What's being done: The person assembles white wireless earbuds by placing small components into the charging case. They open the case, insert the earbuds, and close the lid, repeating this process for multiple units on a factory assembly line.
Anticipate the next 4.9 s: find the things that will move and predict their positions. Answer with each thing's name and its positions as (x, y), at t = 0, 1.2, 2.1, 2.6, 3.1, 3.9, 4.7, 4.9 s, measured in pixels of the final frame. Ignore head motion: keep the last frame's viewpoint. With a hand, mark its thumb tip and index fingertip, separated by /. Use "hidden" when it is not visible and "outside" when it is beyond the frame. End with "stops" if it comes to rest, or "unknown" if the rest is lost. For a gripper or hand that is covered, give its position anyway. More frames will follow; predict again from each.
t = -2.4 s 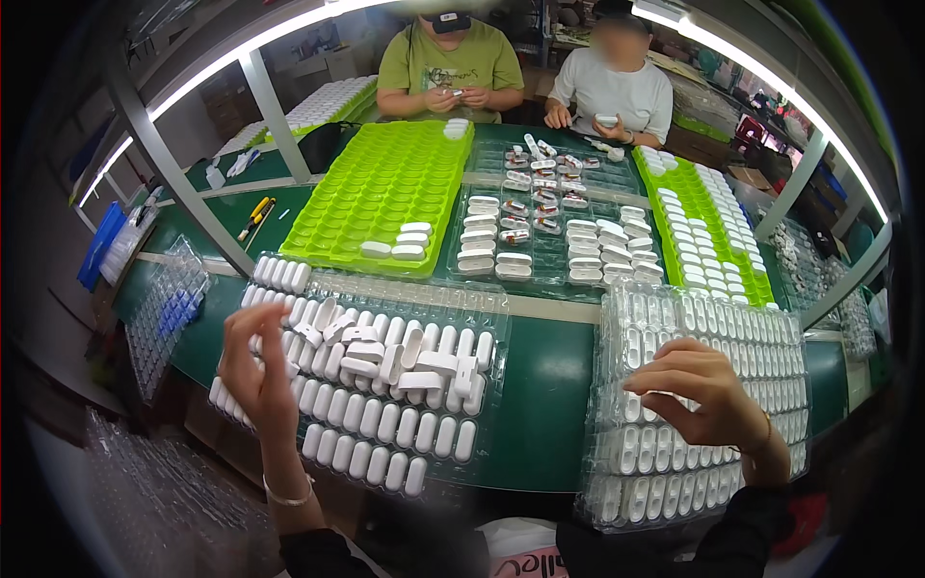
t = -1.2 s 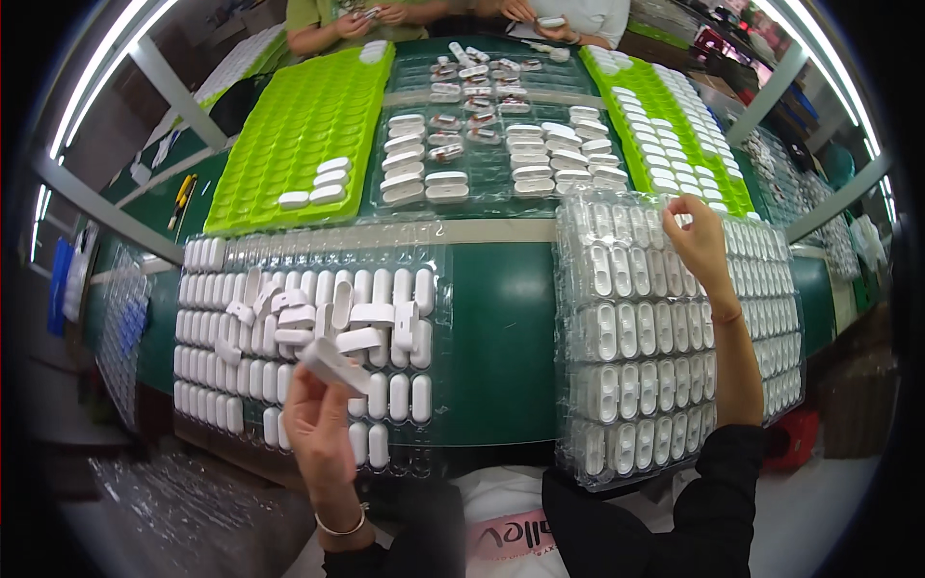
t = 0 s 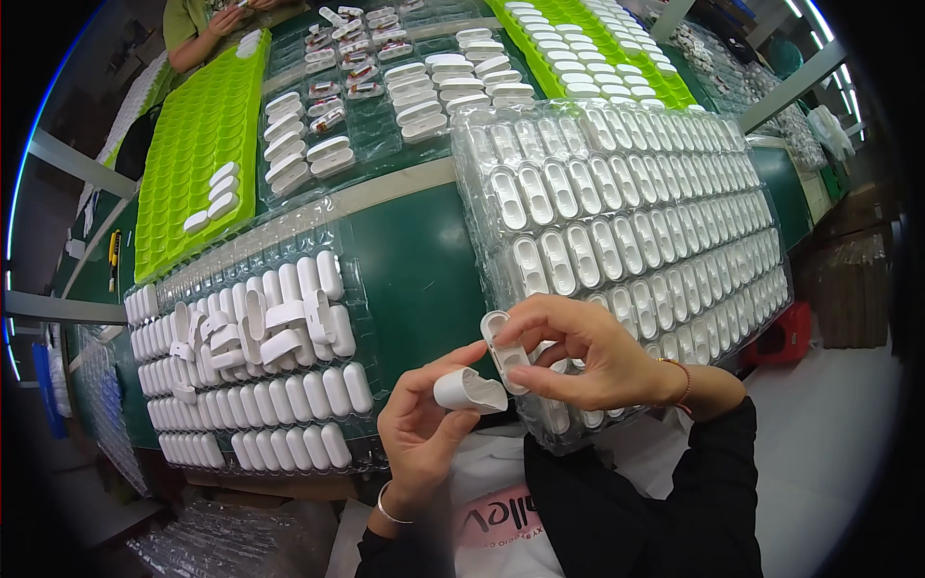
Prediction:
white charging case shell: (470, 392) (463, 387) (486, 381) (492, 381) (458, 385) (456, 36) (296, 73) (280, 97)
white oval case lid: (504, 351) (503, 354) (503, 348) (499, 344) (463, 350) (457, 24) (295, 60) (278, 88)
left hand: (479, 415)/(459, 369) (458, 406)/(451, 358) (479, 398)/(473, 360) (495, 404)/(476, 371) (460, 404)/(437, 378) (427, 389)/(432, 373) (429, 391)/(436, 381) (405, 402)/(410, 392)
right hand: (514, 378)/(500, 344) (514, 388)/(498, 352) (519, 373)/(508, 360) (518, 371)/(513, 359) (494, 383)/(478, 362) (482, 34)/(478, 34) (316, 71)/(314, 71) (302, 93)/(299, 93)

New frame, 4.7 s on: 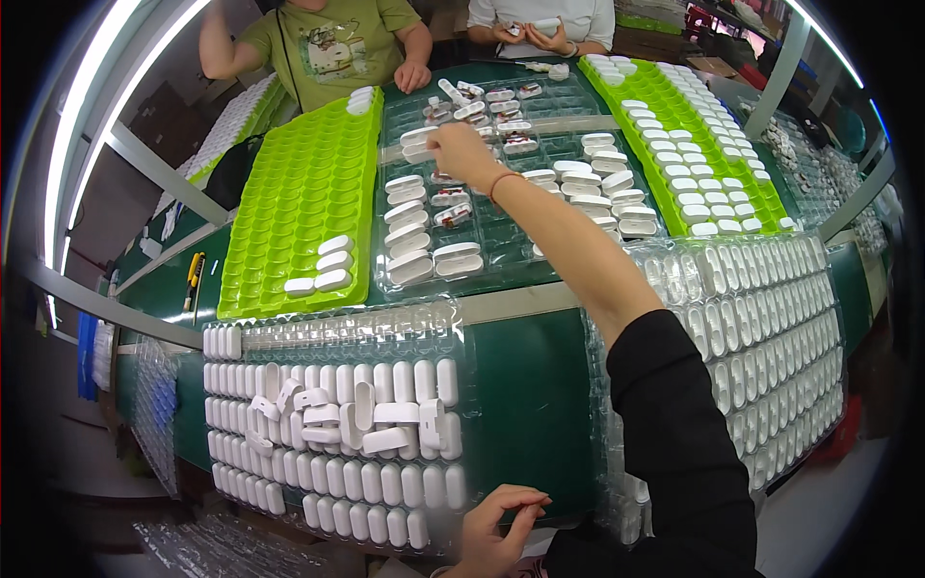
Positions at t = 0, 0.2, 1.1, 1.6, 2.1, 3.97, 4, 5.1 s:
white charging case shell: (419, 152) (398, 172) (407, 180) stops
white oval case lid: (418, 137) (396, 160) (404, 169) stops
white charging case shell: (364, 405) (364, 405) (364, 405) (360, 397) (513, 485) (545, 501) (545, 501) (556, 489)
white oval case lid: (637, 348) (637, 348) (637, 348) (637, 348) (637, 348) (638, 348) (639, 349) (604, 467)
left hand: (530, 505)/(539, 498) (505, 511)/(513, 503) (371, 452)/(371, 441) (370, 399)/(355, 378) (517, 489)/(516, 471) (548, 508)/(551, 493) (549, 508)/(551, 493) (558, 504)/(550, 472)
right hand: (438, 153)/(435, 152) (419, 171)/(416, 169) (620, 405)/(606, 398) (675, 424)/(670, 414) (695, 307)/(692, 300) (627, 354)/(635, 347) (627, 353)/(635, 347) (602, 470)/(596, 450)

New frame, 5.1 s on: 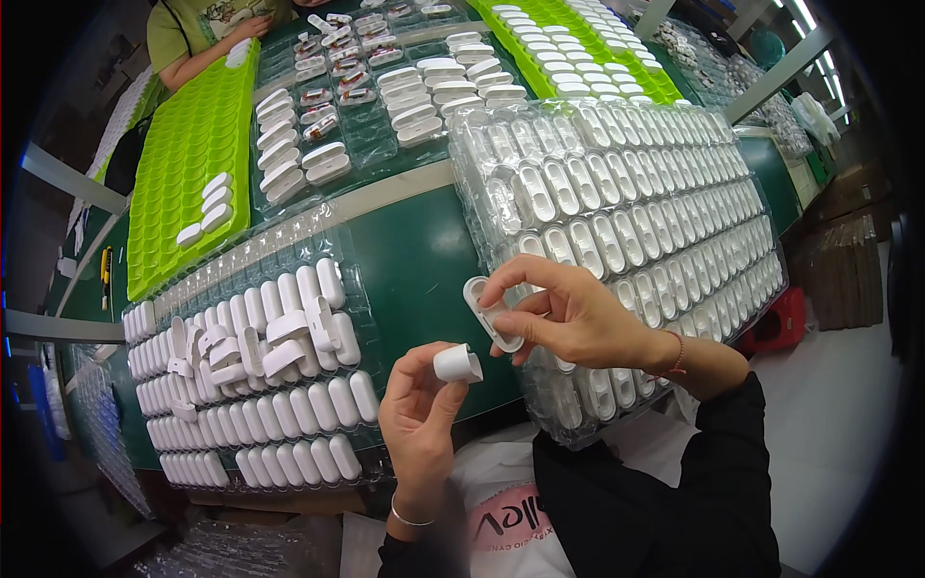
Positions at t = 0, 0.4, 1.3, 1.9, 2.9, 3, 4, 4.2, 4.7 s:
white charging case shell: (457, 364) (453, 376) (466, 366) (467, 386) (462, 401) (464, 404) (418, 360) (404, 375) (410, 405)
white oval case lid: (491, 314) (487, 336) (477, 333) (469, 349) (470, 359) (471, 364) (416, 329) (401, 346) (415, 376)
left hand: (462, 381)/(445, 345) (456, 391)/(433, 355) (468, 387)/(438, 349) (459, 404)/(442, 356) (458, 419)/(431, 363) (460, 425)/(433, 366) (459, 366)/(387, 347) (436, 385)/(362, 365) (443, 418)/(373, 386)
right hand: (499, 328)/(486, 307) (498, 356)/(487, 337) (503, 361)/(493, 353) (503, 368)/(491, 360) (473, 390)/(452, 339) (472, 395)/(451, 343) (439, 379)/(453, 367) (390, 324)/(407, 315) (332, 131)/(325, 125)

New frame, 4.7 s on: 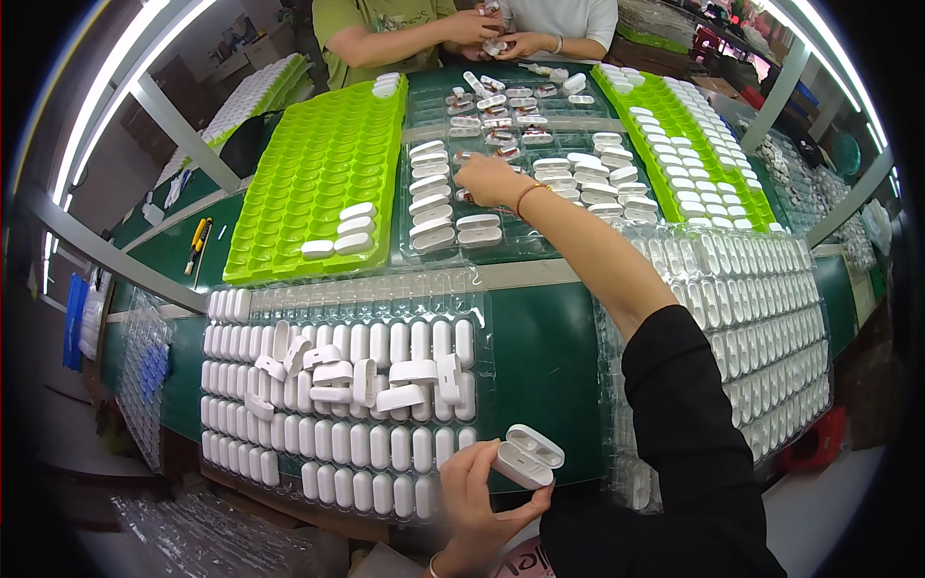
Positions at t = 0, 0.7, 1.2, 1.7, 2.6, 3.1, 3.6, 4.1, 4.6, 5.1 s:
white charging case shell: (522, 467) (513, 471) (521, 460) (579, 487) (588, 501) (579, 498) (567, 454) (564, 455) stops
white oval case lid: (536, 444) (529, 448) (535, 437) (595, 465) (606, 479) (594, 476) (569, 413) (567, 413) (567, 414) (567, 421)
white case insert with circuit board and battery: (468, 195) (475, 169) (564, 383) (583, 414) (576, 437) (581, 410) (576, 431) (576, 439) (569, 440) (559, 446)
left hand: (539, 483)/(497, 446) (530, 485)/(484, 450) (540, 473)/(494, 440) (590, 491)/(564, 467) (600, 510)/(574, 488) (593, 504)/(558, 481) (577, 458)/(547, 434) (577, 455)/(544, 436) (578, 455)/(546, 439) (563, 463)/(542, 444)
right hand: (475, 195)/(469, 187) (474, 180)/(477, 176) (578, 388)/(567, 383) (599, 422)/(586, 413) (596, 450)/(585, 432) (598, 427)/(588, 410) (600, 451)/(590, 434) (599, 450)/(588, 437) (589, 454)/(586, 443) (587, 458)/(579, 451)

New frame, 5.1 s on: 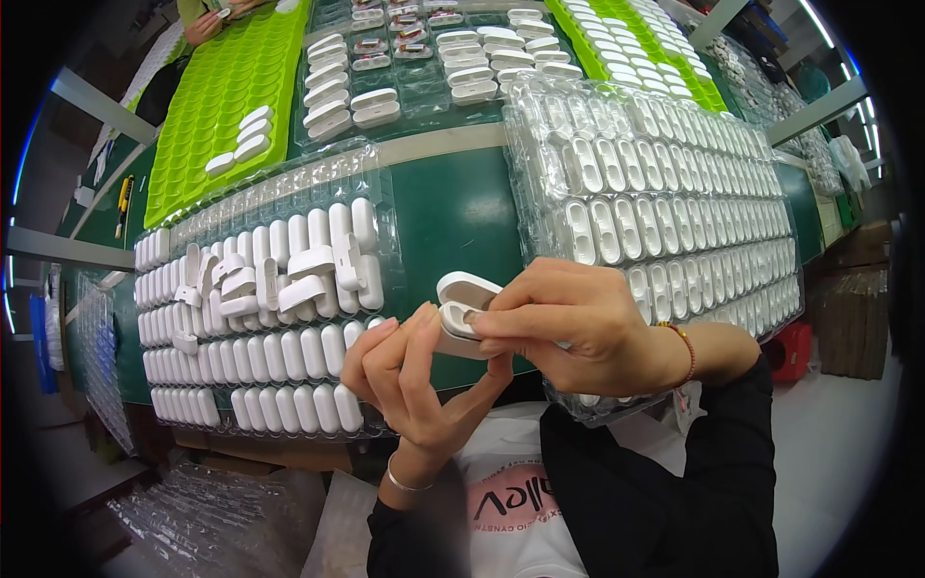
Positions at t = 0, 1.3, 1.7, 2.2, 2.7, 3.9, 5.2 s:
white charging case shell: (465, 340) (482, 422) (485, 443) (477, 385) (485, 477) (496, 438) (505, 444)
white oval case lid: (468, 288) (483, 439) (491, 463) (478, 404) (486, 489) (495, 434) (492, 433)
white case insert with circuit board and battery: (462, 321) hidden hidden hidden hidden hidden (509, 442)
left hand: (481, 348)/(434, 316) (470, 436)/(463, 393) (465, 458)/(467, 421) (460, 409)/(463, 373) (467, 491)/(478, 463) (483, 437)/(486, 427) (493, 453)/(491, 434)
right hand: (501, 335)/(482, 322) (512, 434)/(484, 398) (519, 450)/(495, 425) (503, 398)/(495, 377) (511, 482)/(500, 468) (504, 438)/(497, 429) (512, 458)/(500, 437)

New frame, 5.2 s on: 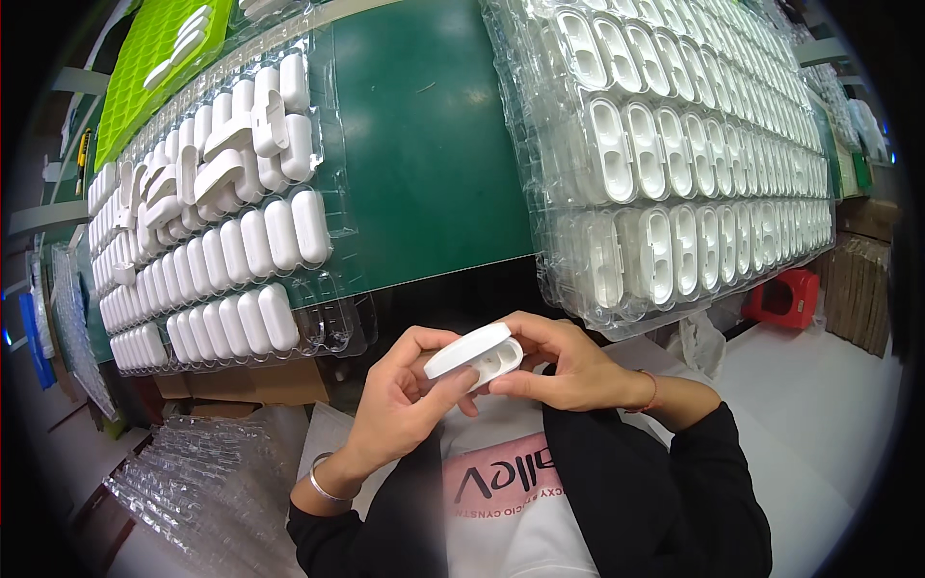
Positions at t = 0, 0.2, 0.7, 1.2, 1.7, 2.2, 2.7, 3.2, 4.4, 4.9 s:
white charging case shell: (486, 366) (480, 371) (487, 382) (469, 358) (467, 361) (462, 344) (465, 347) (479, 364) (481, 341) (482, 371)
white oval case lid: (467, 348) (477, 361) (476, 359) (470, 372) (467, 369) (460, 343) (463, 344) (474, 347) (473, 328) (478, 363)
white case insert with circuit board and battery: (491, 363) (490, 368) (487, 380) hidden hidden hidden hidden (479, 363) (483, 338) hidden
left hand: (468, 378)/(466, 351) (480, 404)/(461, 344) (465, 393)/(463, 341) (457, 378)/(456, 344) (461, 374)/(462, 353) (457, 351)/(459, 334) (456, 350)/(460, 335) (459, 370)/(470, 365) (468, 341)/(474, 334) (465, 386)/(454, 347)
right hand: (494, 387)/(478, 355) (484, 393)/(479, 353) (498, 407)/(489, 357) (494, 368)/(471, 337) (484, 366)/(478, 356) (476, 343)/(469, 334) (478, 344)/(469, 340) (490, 362)/(486, 371) (480, 342)/(486, 328) (485, 386)/(492, 362)

